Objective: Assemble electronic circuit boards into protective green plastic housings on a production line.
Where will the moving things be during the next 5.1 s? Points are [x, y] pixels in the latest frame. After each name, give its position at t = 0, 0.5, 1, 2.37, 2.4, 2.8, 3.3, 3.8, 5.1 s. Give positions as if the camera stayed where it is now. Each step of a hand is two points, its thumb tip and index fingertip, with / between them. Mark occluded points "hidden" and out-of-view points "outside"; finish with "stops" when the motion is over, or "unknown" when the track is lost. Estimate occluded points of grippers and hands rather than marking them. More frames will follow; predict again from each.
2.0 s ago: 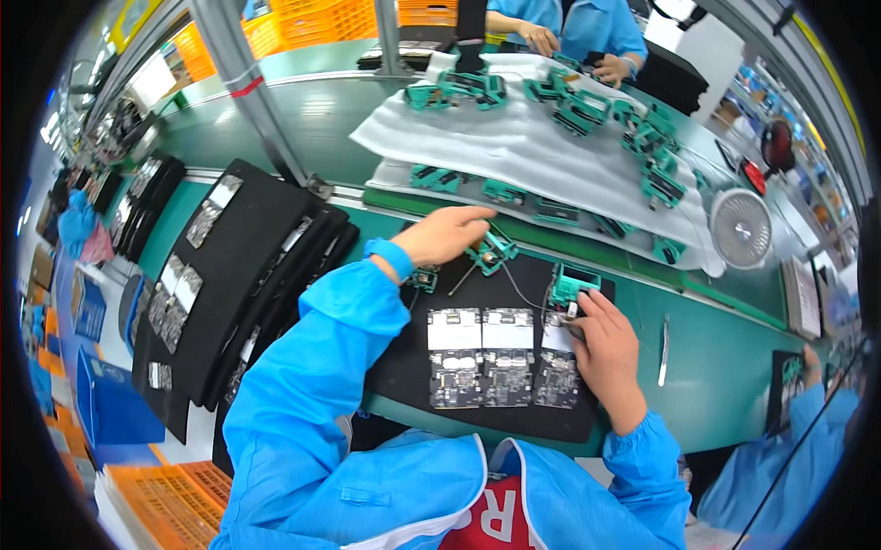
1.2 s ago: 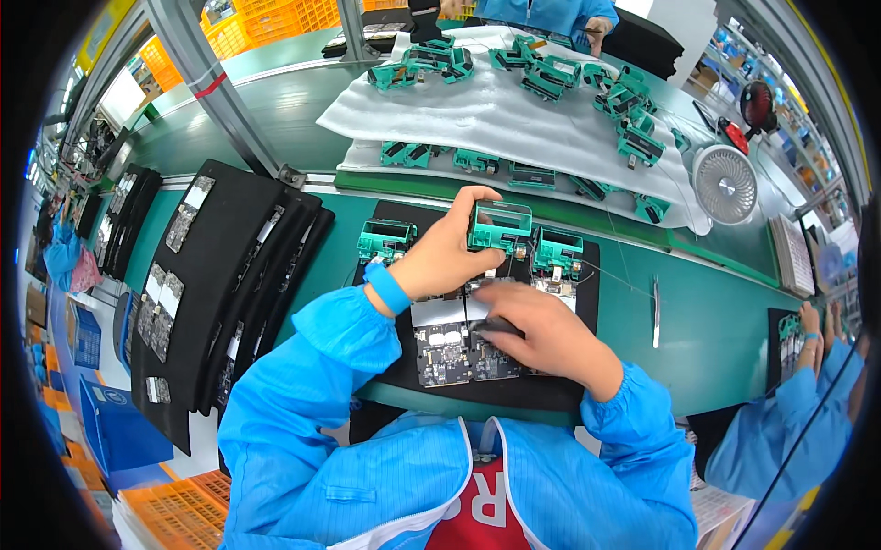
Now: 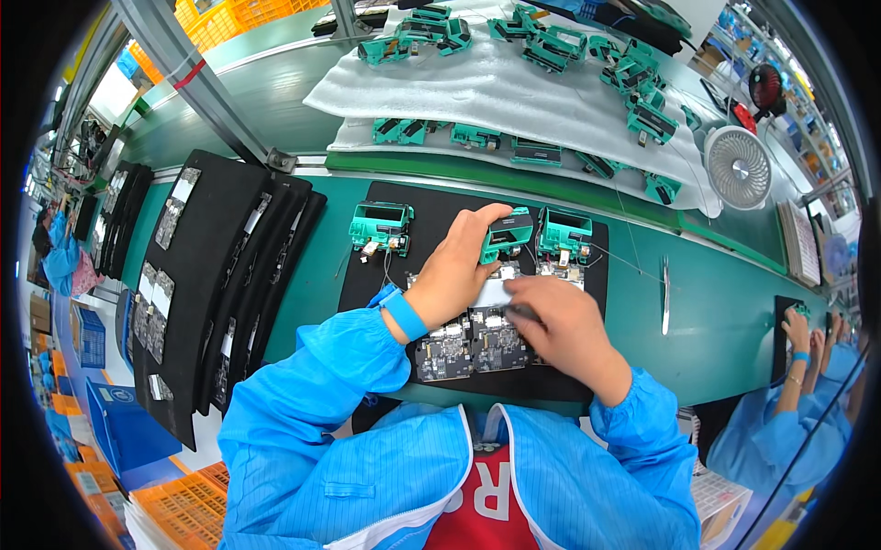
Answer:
green plastic housing: [508, 234] [504, 235] [486, 219] stops
green plastic housing: [381, 227] [381, 227] [381, 227] [417, 239] [417, 239] [414, 241] [421, 242] [417, 244] [415, 222]
circuit board with white label: [442, 338] [442, 338] [442, 338] [442, 338] [442, 338] [442, 338] [442, 338] [442, 338] [436, 303]
circuit board with white label: [562, 282] [562, 282] [562, 282] [562, 282] [562, 282] [562, 282] [562, 282] [562, 282] [568, 313]
small black and green pressing tool: [522, 313] [516, 291] [509, 269] [462, 326] [462, 326] [460, 324] [463, 320] [434, 285] [638, 303]
left hand: [494, 265]/[504, 209] [485, 263]/[502, 207] [466, 253]/[462, 184] [432, 272]/[413, 210] [432, 272]/[413, 211] [432, 272]/[411, 210] [431, 272]/[419, 218] [423, 275]/[417, 218] [381, 243]/[372, 196]
right hand: [516, 320]/[517, 298] [514, 284]/[511, 273] [521, 280]/[514, 263] [466, 337]/[469, 319] [466, 336]/[469, 318] [465, 334]/[466, 316] [465, 332]/[463, 308] [458, 287]/[447, 277] [574, 356]/[606, 324]

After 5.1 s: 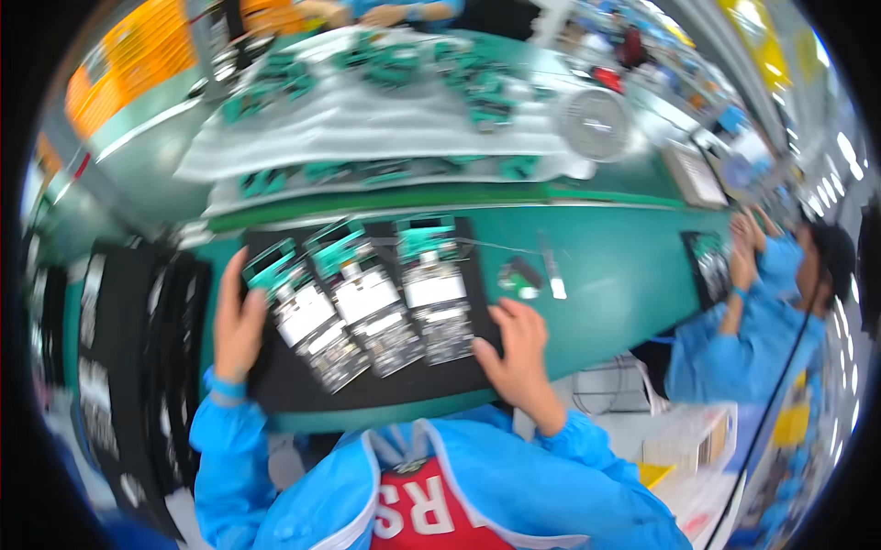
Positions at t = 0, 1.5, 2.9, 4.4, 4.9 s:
green plastic housing: [340, 249] [634, 228] stops
green plastic housing: [275, 268] [608, 232] stops
green plastic housing: [427, 238] [659, 231] stops
black foam mat: [365, 316] [632, 267] stops
circuit board with white label: [318, 337] [629, 265] [637, 275] stops
circuit board with white label: [377, 319] [646, 260] [652, 269] stops
circuit board with white label: [439, 309] [664, 258] [670, 268] stops
black foam mat: [117, 357] [117, 357] [270, 336] [368, 311] [357, 312]
circuit board with white label: hidden hidden [140, 333] [324, 334] [323, 343]
circuit board with white label: hidden hidden [169, 381] [378, 343] [377, 329]
circuit board with white label: hidden hidden [244, 256] [433, 327] [424, 310]
metal tweezers: [551, 265] [551, 265] [551, 265] [551, 265] [531, 253]
left hand: [262, 297]/[244, 255] [303, 390]/[298, 364] [192, 471]/[164, 443] [353, 374]/[340, 327] [419, 379]/[421, 329]
right hand: [474, 347]/[493, 309] [647, 282]/[662, 272] [352, 328]/[356, 292] [484, 298]/[488, 282] [531, 265]/[544, 260]

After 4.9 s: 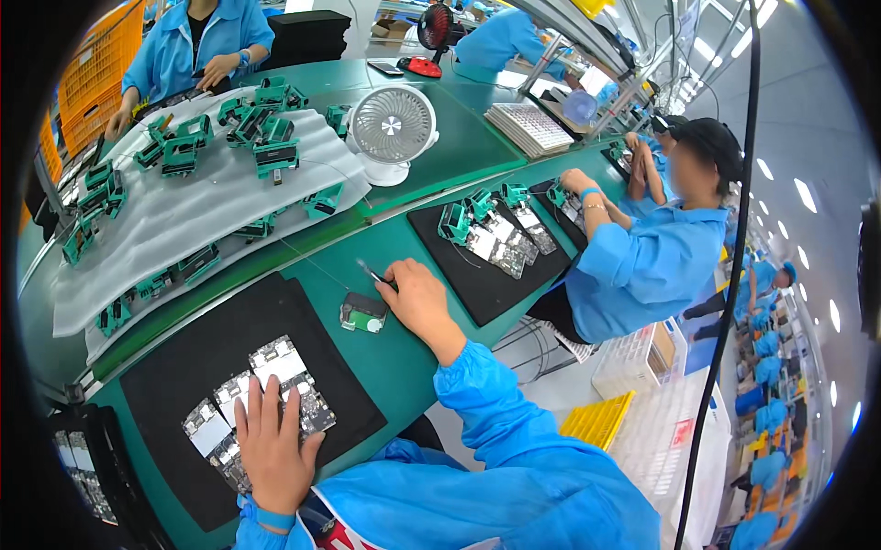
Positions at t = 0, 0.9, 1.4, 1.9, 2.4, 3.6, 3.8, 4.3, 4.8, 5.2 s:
metal tweezers: [376, 276] [293, 374] [289, 372] [257, 400] [249, 395] [224, 399] [307, 292] [339, 323] stops
left hand: [318, 441]/[295, 396] [341, 433]/[310, 393] [343, 430]/[311, 390] [310, 455]/[274, 420] [310, 453]/[276, 419] [287, 470]/[253, 445] [288, 471]/[253, 447] [290, 473]/[257, 451] stops
right hand: [382, 286]/[393, 276] [310, 381]/[306, 369] [311, 379]/[297, 363] [275, 405]/[270, 393] [277, 404]/[261, 389] [253, 398]/[233, 376] [327, 303]/[321, 284] [209, 183]/[195, 163] [191, 145]/[168, 123] [193, 135]/[184, 132]

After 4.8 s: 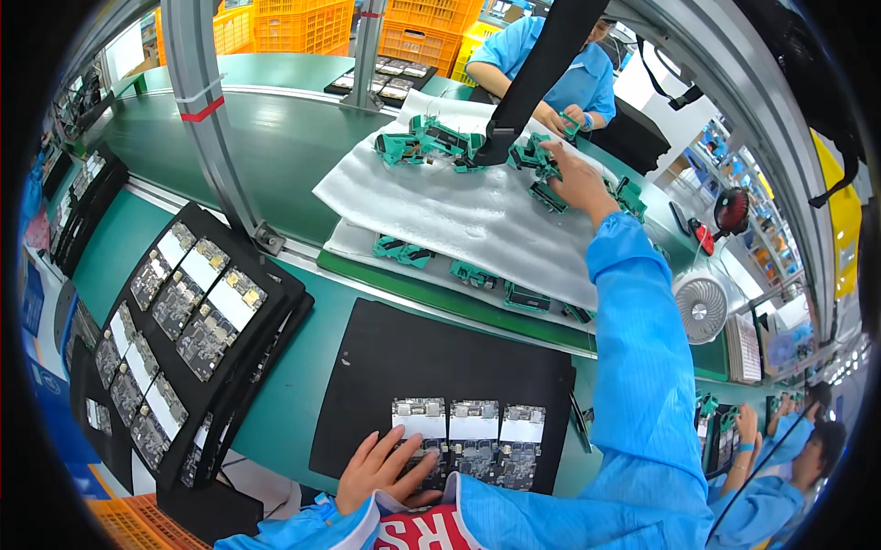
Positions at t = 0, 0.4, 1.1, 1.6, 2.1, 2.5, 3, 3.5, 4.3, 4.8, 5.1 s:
small black and green pressing tool: [593, 427] [593, 427] [593, 427] hidden hidden hidden hidden hidden hidden [595, 427] [617, 419]
green plastic housing: hidden hidden [452, 277] [421, 308] [429, 282] [388, 318] stops
green plastic housing: hidden hidden [481, 256] [460, 303] [478, 305] [478, 305] [479, 306] [516, 320] [467, 358] stops
green plastic housing: [549, 194] [561, 198] [485, 308] [490, 344] [562, 345] [547, 353] [527, 363] [521, 355] [521, 365] [527, 360] [542, 364]
left hand: [438, 491]/[433, 456] [438, 489]/[434, 456] [437, 481]/[432, 443] [416, 358]/[412, 313] [425, 280]/[424, 255] [359, 312]/[356, 274] [452, 305]/[467, 293] [515, 311]/[509, 298] [495, 319]/[484, 314] [524, 375]/[513, 336] [526, 378]/[542, 344]
right hand: [550, 185]/[543, 149] [562, 183]/[557, 173] [491, 263]/[465, 250] [511, 324]/[482, 308] [579, 330]/[571, 301] [515, 375]/[517, 314] [531, 381]/[518, 345] [509, 364]/[534, 333] [521, 351]/[540, 338] [582, 429]/[601, 411] [596, 419]/[607, 410]

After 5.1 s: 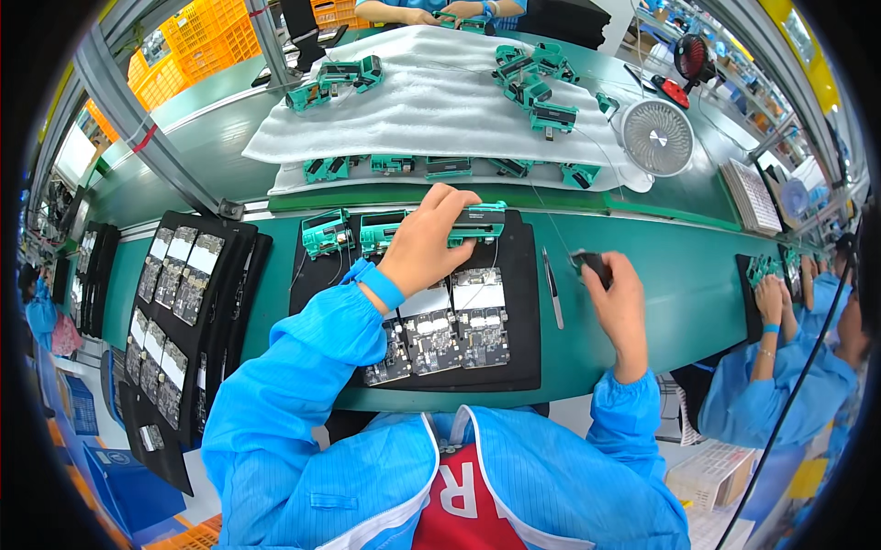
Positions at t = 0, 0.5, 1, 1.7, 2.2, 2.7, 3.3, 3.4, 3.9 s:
small black and green pressing tool: [591, 267] [533, 275] [484, 355] [477, 351] [494, 274] [484, 275] [474, 277] [475, 273] [407, 333]
green plastic housing: [381, 231] [381, 231] [381, 231] [381, 231] [381, 231] [381, 231] [381, 231] [389, 232] [413, 224]
green plastic housing: [476, 223] [478, 231] [479, 239] [477, 240] [484, 244] [488, 243] [450, 239] stops
left hand: [470, 244]/[471, 203] [472, 255]/[476, 207] [473, 263]/[472, 213] [475, 269]/[476, 213] [469, 272]/[484, 217] [462, 271]/[491, 220] [403, 214]/[392, 177] [390, 242]/[377, 201] [417, 249]/[406, 197]
right hand: [578, 276]/[588, 265] [528, 277]/[517, 267] [479, 363]/[475, 345] [476, 363]/[470, 343] [496, 286]/[498, 271] [499, 285]/[492, 274] [502, 281]/[497, 268] [501, 279]/[497, 265] [422, 343]/[419, 323]

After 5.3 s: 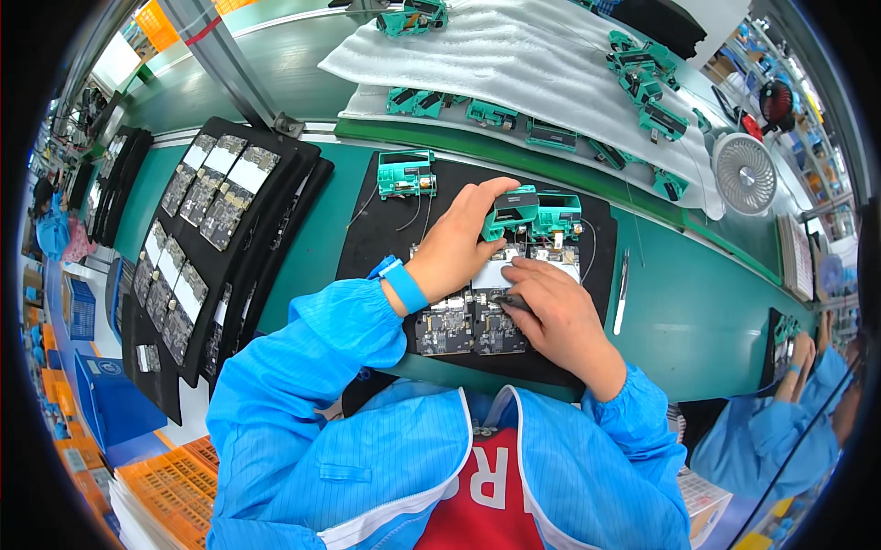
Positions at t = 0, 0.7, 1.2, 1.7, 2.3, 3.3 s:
small black and green pressing tool: [512, 301] [506, 256] [516, 253] [462, 334] [455, 335] [453, 334]
green plastic housing: [406, 175] [406, 175] [406, 175] [415, 181] [422, 227] [432, 237]
left hand: [500, 244]/[512, 186] [490, 242]/[520, 192] [465, 200]/[463, 145] [416, 202]/[401, 154] [431, 260]/[418, 200] [428, 263]/[428, 211]
right hand: [511, 313]/[517, 296] [522, 265]/[518, 253] [520, 267]/[517, 253] [463, 343]/[454, 329] [453, 347]/[448, 331] [451, 340]/[443, 323]

